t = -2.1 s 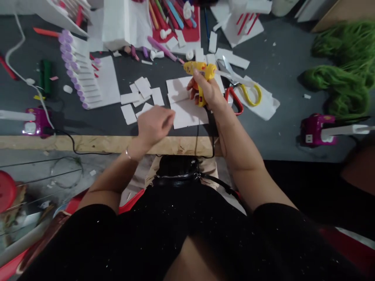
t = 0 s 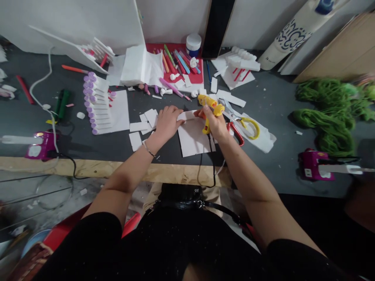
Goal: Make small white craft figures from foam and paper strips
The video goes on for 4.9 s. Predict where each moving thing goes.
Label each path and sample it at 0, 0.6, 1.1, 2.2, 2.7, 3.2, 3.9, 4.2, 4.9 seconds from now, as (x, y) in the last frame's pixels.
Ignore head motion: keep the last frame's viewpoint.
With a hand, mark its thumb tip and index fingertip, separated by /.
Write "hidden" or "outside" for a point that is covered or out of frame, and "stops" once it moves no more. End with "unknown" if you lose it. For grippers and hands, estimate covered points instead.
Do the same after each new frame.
yellow hot glue gun: (211, 106) (208, 114) (210, 114) (203, 122) (198, 127) (208, 122) (221, 114) (222, 114) (217, 115)
white foam strip: (187, 116) (183, 120) (184, 120) (183, 117) (179, 111) (182, 109) (194, 117) (197, 114) (193, 118)
white foam strip: (139, 126) (139, 126) (138, 126) (130, 125) stops
left hand: (182, 122)/(182, 112) (152, 117)/(154, 111) (141, 127)/(140, 120) (175, 121)/(178, 109) (177, 115)/(178, 114) (179, 113)/(176, 116) (191, 118)/(180, 125) (185, 114)/(178, 128) (159, 138)/(160, 134)
right hand: (204, 105)/(197, 116) (202, 114)/(194, 124) (203, 113)/(197, 122) (191, 127)/(190, 131) (189, 135)/(190, 135) unknown

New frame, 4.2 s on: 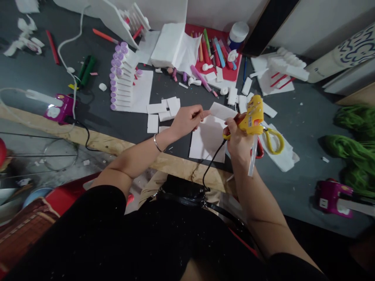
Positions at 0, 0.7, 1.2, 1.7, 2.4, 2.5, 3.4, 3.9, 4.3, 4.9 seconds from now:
yellow hot glue gun: (252, 117) (247, 117) (251, 115) (243, 115) (255, 126) (253, 126) (227, 135) (214, 147) (212, 147) (215, 145)
white foam square base: (208, 139) (208, 139) (210, 136) (211, 133) (207, 123) (212, 116) stops
white foam strip: (223, 112) (218, 114) (223, 111) (214, 117) (224, 123) (223, 124) (196, 144) (194, 153) stops
white foam strip: (153, 123) (147, 121) (143, 117) stops
left hand: (213, 108)/(200, 122) (174, 128)/(176, 123) (192, 155)/(198, 141) (193, 129)/(192, 129) (196, 147)/(200, 141) (196, 149)/(199, 143) (191, 151)/(189, 137) (187, 157)/(191, 146) (185, 156)/(190, 146) (184, 154)/(189, 143)
right hand: (226, 119)/(233, 115) (223, 119)/(232, 119) (226, 117)/(233, 114) (220, 119)/(221, 113) (230, 129)/(234, 125) (228, 129)/(232, 124) (210, 138)/(210, 140) (206, 150)/(206, 156) (204, 151)/(205, 156) (206, 148)/(207, 154)

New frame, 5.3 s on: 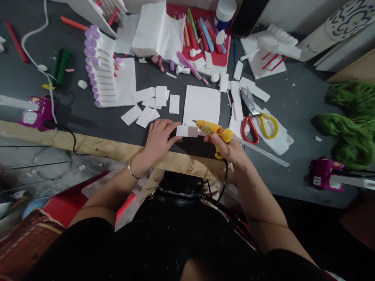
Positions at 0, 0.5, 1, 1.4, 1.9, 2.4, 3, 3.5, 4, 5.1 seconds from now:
yellow hot glue gun: (215, 131) (220, 128) (222, 126) (222, 122) stops
white foam strip: (187, 131) (193, 126) (193, 124) (194, 122) (192, 120) (192, 122) (196, 122) stops
white foam strip: (145, 117) (145, 117) (145, 117) (145, 117) (145, 117) (145, 117) (145, 117) (145, 117) (145, 117) (167, 123)
left hand: (184, 138)/(180, 124) (187, 132)/(185, 119) (185, 129)/(185, 117) (185, 128)/(186, 116) (187, 130)/(184, 111) (185, 126)/(184, 116) (189, 126)/(185, 119) (188, 128)/(185, 120) (188, 128)/(185, 120) (165, 129)/(165, 117)
right hand: (208, 134)/(204, 142) (213, 129)/(207, 139) (215, 128)/(208, 137) (218, 124)/(209, 133) (221, 120)/(211, 132) (222, 120)/(211, 131) (224, 120)/(211, 130) (223, 120)/(211, 131) stops

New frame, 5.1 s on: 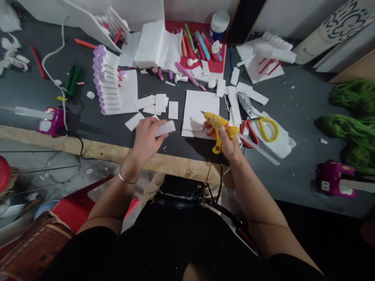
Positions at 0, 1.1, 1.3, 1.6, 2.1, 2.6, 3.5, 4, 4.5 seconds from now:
yellow hot glue gun: (221, 126) (209, 134) (206, 135) (205, 135) (203, 135) (203, 135) (203, 136) (204, 135) (206, 129)
white foam strip: (193, 126) (193, 126) (193, 126) (193, 126) (194, 126) (194, 126) (193, 126) (194, 125) (198, 115)
white foam strip: (166, 128) (186, 143) stops
left hand: (165, 134)/(165, 122) (186, 129)/(186, 121) (185, 130)/(186, 122) (184, 131)/(186, 123) (184, 130)/(186, 123) (183, 129)/(186, 122) (184, 129)/(186, 122) (185, 129)/(185, 121) (187, 121)/(191, 113)

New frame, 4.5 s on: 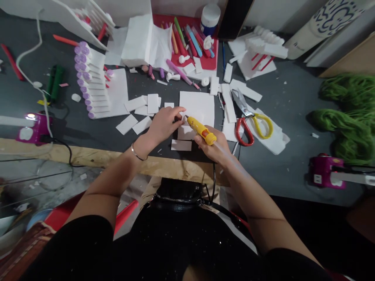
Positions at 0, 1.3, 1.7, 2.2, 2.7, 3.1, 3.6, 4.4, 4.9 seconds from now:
yellow hot glue gun: (202, 130) (199, 130) (199, 130) (219, 121) (223, 116) (226, 107) (221, 104) (230, 102) (224, 106)
left hand: (181, 122)/(185, 113) (181, 119)/(186, 111) (183, 118)/(185, 110) (181, 118)/(181, 109) (187, 120)/(184, 109) (213, 135)/(203, 137) (213, 130)/(202, 137) (194, 124)/(189, 114) (196, 119)/(193, 105)
right hand: (192, 135)/(199, 140) (191, 136)/(199, 139) (191, 135)/(200, 139) (228, 120)/(205, 129) (243, 108)/(210, 122) (244, 106)/(207, 115) (237, 106)/(202, 115) (217, 102)/(215, 105) (205, 113)/(210, 112)

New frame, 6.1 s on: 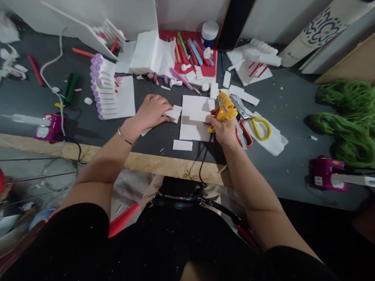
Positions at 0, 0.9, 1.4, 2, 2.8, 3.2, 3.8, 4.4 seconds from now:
white foam strip: (169, 113) (168, 97) (161, 102) (157, 113) (163, 108) (163, 108) (163, 108) (168, 109)
left hand: (170, 121)/(173, 113) (167, 107)/(161, 98) (156, 111)/(154, 102) (151, 117)/(154, 107) (137, 133)/(135, 125) (155, 133)/(155, 123) (154, 139)/(152, 129) (171, 127)/(169, 111)

